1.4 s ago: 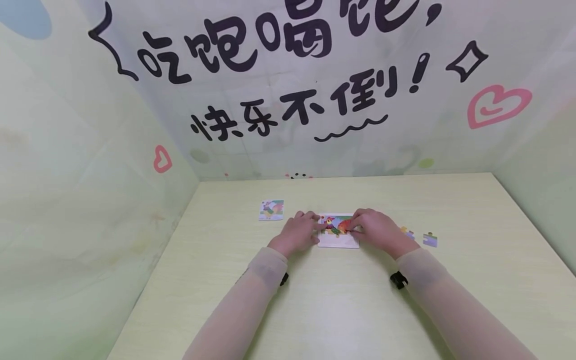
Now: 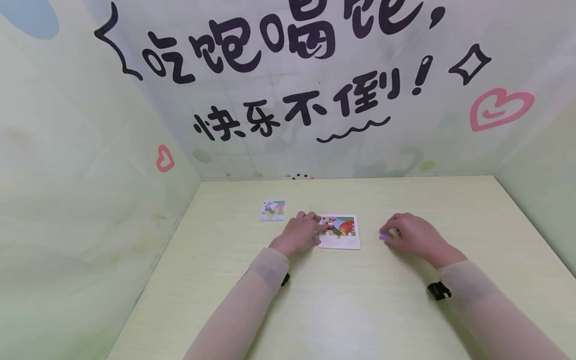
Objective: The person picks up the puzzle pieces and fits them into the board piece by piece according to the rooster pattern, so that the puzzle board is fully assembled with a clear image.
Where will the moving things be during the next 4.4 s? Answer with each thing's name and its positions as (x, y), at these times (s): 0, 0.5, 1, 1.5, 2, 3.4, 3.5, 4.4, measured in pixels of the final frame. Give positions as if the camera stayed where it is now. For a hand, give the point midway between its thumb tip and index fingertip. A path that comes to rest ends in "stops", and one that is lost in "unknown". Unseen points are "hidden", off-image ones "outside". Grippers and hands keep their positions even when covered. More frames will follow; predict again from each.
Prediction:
purple corner puzzle piece: (384, 236) (385, 235) (386, 234) (384, 235) (376, 235) (359, 238) (357, 238) (342, 241)
right hand: (385, 239) (390, 239) (391, 239) (389, 240) (382, 241) (365, 243) (363, 243) (346, 245)

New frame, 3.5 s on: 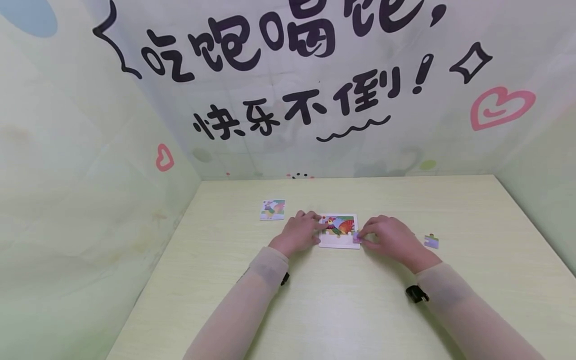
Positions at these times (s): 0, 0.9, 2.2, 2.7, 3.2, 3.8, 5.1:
purple corner puzzle piece: (357, 237) (341, 240) (329, 239) stops
right hand: (363, 243) (346, 245) (333, 243) (332, 242) (333, 241) (332, 241) (374, 240)

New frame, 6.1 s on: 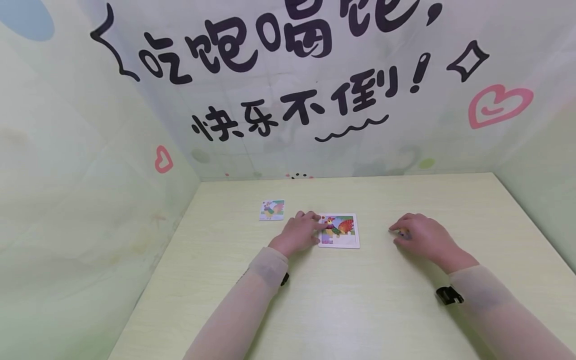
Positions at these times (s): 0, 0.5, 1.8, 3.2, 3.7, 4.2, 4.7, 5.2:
yellow and purple puzzle piece: (404, 233) (408, 234) (403, 234) (372, 236) (361, 235) (351, 239) (342, 239) (337, 240)
right hand: (396, 238) (404, 238) (403, 236) (373, 238) (364, 239) (353, 242) (345, 241) (342, 243)

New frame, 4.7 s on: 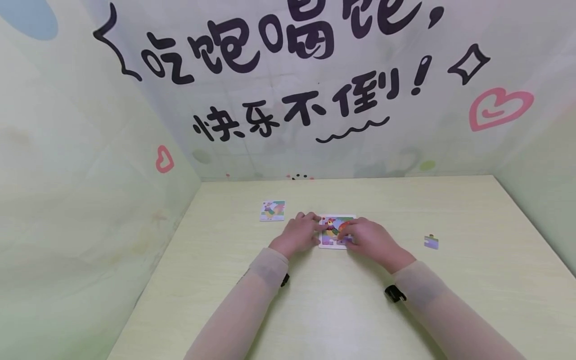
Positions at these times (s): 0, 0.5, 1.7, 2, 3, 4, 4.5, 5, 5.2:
right hand: (345, 243) (342, 244) (340, 245) (345, 246) (384, 242) (410, 243) (425, 242) (432, 246) (432, 246)

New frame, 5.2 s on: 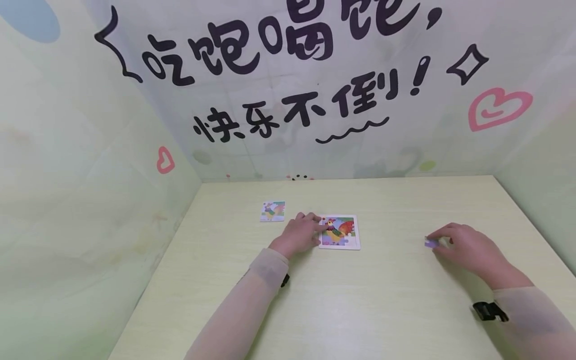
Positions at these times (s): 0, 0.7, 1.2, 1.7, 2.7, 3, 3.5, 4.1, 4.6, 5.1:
purple and green corner puzzle piece: (432, 243) (431, 243) (428, 242) (419, 241) (396, 243) (387, 242) (374, 243) (364, 243) (359, 241) (352, 240)
right hand: (432, 246) (432, 247) (430, 246) (420, 244) (399, 246) (389, 246) (378, 248) (366, 247) (364, 245) (356, 244)

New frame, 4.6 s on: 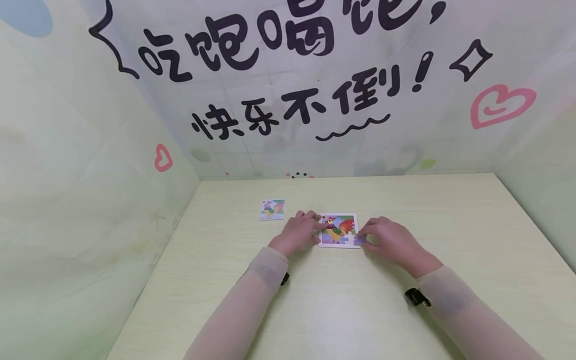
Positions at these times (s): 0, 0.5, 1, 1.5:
purple and green corner puzzle piece: (360, 240) (352, 239) stops
right hand: (364, 244) (357, 243) (353, 244) (352, 244)

